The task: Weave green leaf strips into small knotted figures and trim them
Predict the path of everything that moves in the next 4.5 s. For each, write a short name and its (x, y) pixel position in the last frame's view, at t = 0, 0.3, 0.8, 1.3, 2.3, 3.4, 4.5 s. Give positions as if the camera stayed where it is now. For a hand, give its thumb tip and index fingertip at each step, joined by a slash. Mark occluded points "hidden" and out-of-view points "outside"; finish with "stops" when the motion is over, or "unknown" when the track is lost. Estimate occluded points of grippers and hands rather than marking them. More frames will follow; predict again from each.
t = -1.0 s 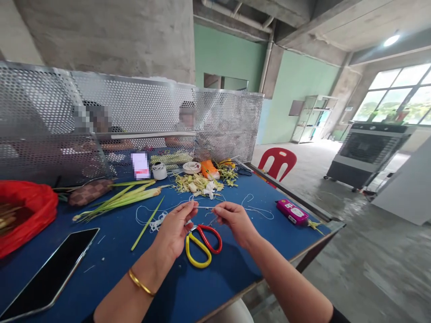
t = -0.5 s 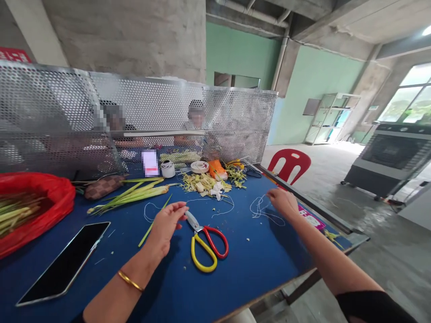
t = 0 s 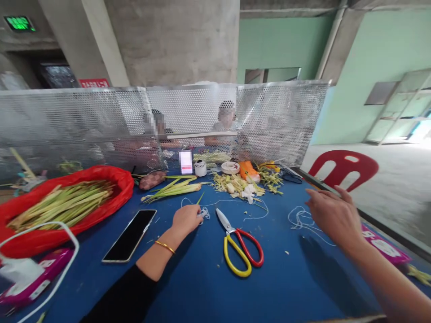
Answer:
tangled white string bundle: (205, 214) (201, 188) (246, 170) hidden hidden hidden hidden
narrow green leaf strip: (200, 199) (200, 199) (188, 206) (181, 209) (192, 213) (198, 214) (200, 213)
left hand: (199, 216)/(199, 216) (199, 184)/(199, 190) (233, 178)/(231, 171) (188, 220)/(183, 220) (210, 223)/(208, 228) (211, 225)/(211, 230) (208, 226)/(208, 229)
right hand: (310, 200)/(303, 192) (314, 188)/(309, 186) (246, 173)/(246, 173) (256, 217)/(253, 215) (207, 210)/(212, 220) (202, 222)/(209, 226) (209, 227)/(208, 226)

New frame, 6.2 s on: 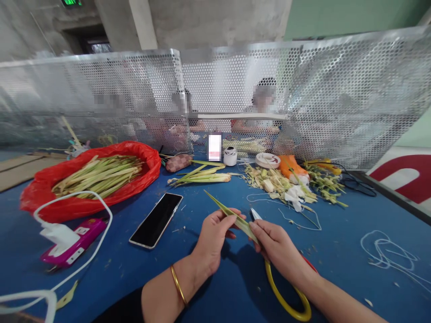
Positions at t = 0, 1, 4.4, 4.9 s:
narrow green leaf strip: (232, 216) (234, 216) (230, 260) (230, 260)
left hand: (238, 215)/(240, 213) (215, 193)/(217, 201) (202, 174)/(199, 170) (206, 164)/(203, 160)

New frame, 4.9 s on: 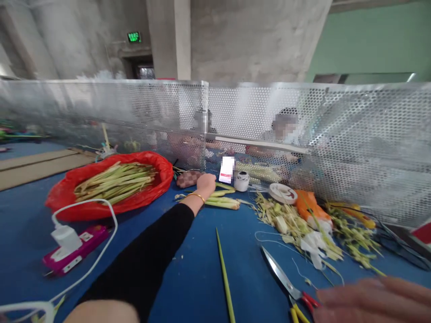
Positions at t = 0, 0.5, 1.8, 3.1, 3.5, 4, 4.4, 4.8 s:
wide green leaf husk: (224, 186) (220, 185) (238, 237) (243, 243) (246, 249) (267, 273) (264, 270) (262, 277)
left hand: (217, 186)/(214, 181) (216, 183)/(215, 178) (254, 246)/(247, 249) (248, 246)/(248, 248) (247, 253)/(248, 256) (264, 275)/(262, 279) (260, 269)/(255, 279) (255, 267)/(252, 278)

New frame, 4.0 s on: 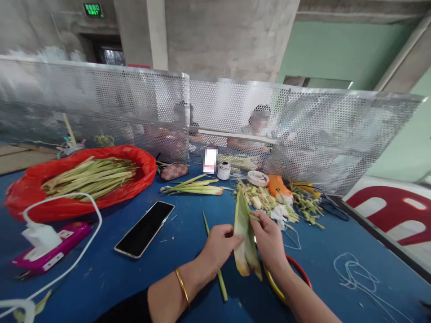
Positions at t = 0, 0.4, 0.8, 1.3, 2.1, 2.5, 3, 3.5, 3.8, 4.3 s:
scissors with red and yellow handles: (286, 274) (286, 274) (286, 274) (286, 274) (286, 274) (286, 274) (274, 254) (295, 234) stops
wide green leaf husk: (244, 235) (242, 234) (241, 239) (241, 247) (227, 218) (241, 220) (236, 204) (236, 197) (242, 194) (251, 202)
left hand: (242, 238)/(241, 241) (239, 234)/(236, 242) (236, 235)/(234, 243) (236, 241)/(235, 250) (225, 219)/(210, 198) (234, 213)/(230, 189) (231, 206)/(228, 216) (235, 200)/(230, 209) (241, 195)/(235, 204) (251, 201)/(246, 209)
right hand: (251, 218)/(245, 217) (255, 220)/(248, 208) (253, 216)/(246, 213) (300, 197)/(297, 199) (242, 223)/(243, 232) (255, 221)/(249, 224) (288, 272)/(271, 245) (280, 248)/(275, 244) (283, 238)/(274, 230) (276, 231)/(272, 230)

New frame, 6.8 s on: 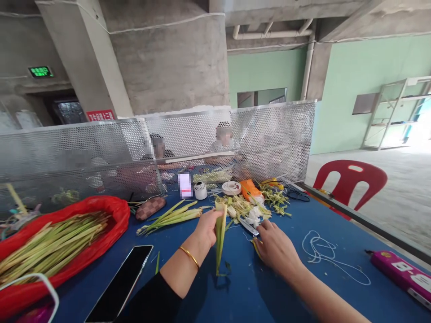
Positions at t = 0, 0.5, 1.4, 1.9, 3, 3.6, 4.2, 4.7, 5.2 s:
scissors with red and yellow handles: (255, 236) (275, 245) (260, 226) (257, 235) (260, 237) (258, 238) (266, 244) stops
wide green leaf husk: (220, 236) (223, 237) (217, 213) (227, 217) (231, 224) (220, 226) (220, 221) (219, 220) (228, 228)
left hand: (227, 211)/(225, 213) (228, 218)/(227, 224) (221, 210)/(221, 215) (231, 211)/(230, 214) (242, 220)/(240, 221) (225, 207)/(221, 206) (225, 230)/(223, 228) (232, 239)/(230, 235) (233, 238)/(230, 240)
right hand: (255, 236)/(255, 235) (230, 215)/(230, 223) (256, 239)/(255, 233) (248, 240)/(250, 234) (252, 238)/(254, 234) (255, 236)/(256, 234) (219, 214)/(223, 222) (218, 220)/(223, 225) (226, 215)/(231, 223)

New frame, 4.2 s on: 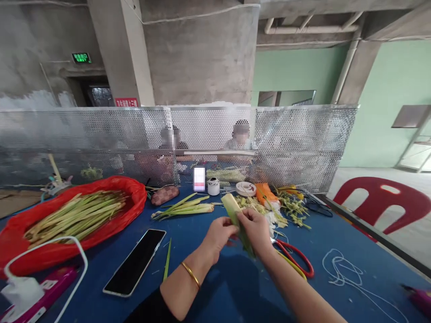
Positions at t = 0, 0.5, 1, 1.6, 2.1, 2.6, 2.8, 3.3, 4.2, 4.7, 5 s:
wide green leaf husk: (237, 220) (235, 218) (244, 228) (218, 209) (203, 206) (234, 213) (246, 228) (243, 244) (237, 254) stops
left hand: (241, 230)/(239, 227) (246, 240)/(245, 235) (249, 239)/(245, 240) (229, 217)/(228, 221) (222, 214)/(219, 220) (244, 233)/(238, 238) (250, 251)/(244, 255) (245, 224)/(237, 223) (237, 219)/(237, 226) stops
right hand: (236, 212)/(240, 221) (235, 218)/(238, 223) (243, 214)/(247, 224) (227, 228)/(233, 239) (229, 233)/(238, 243) (246, 212)/(245, 212) (246, 209)/(248, 211) (242, 224)/(243, 226) (237, 219)/(239, 223) (236, 222)/(238, 225) (234, 223)/(239, 226)

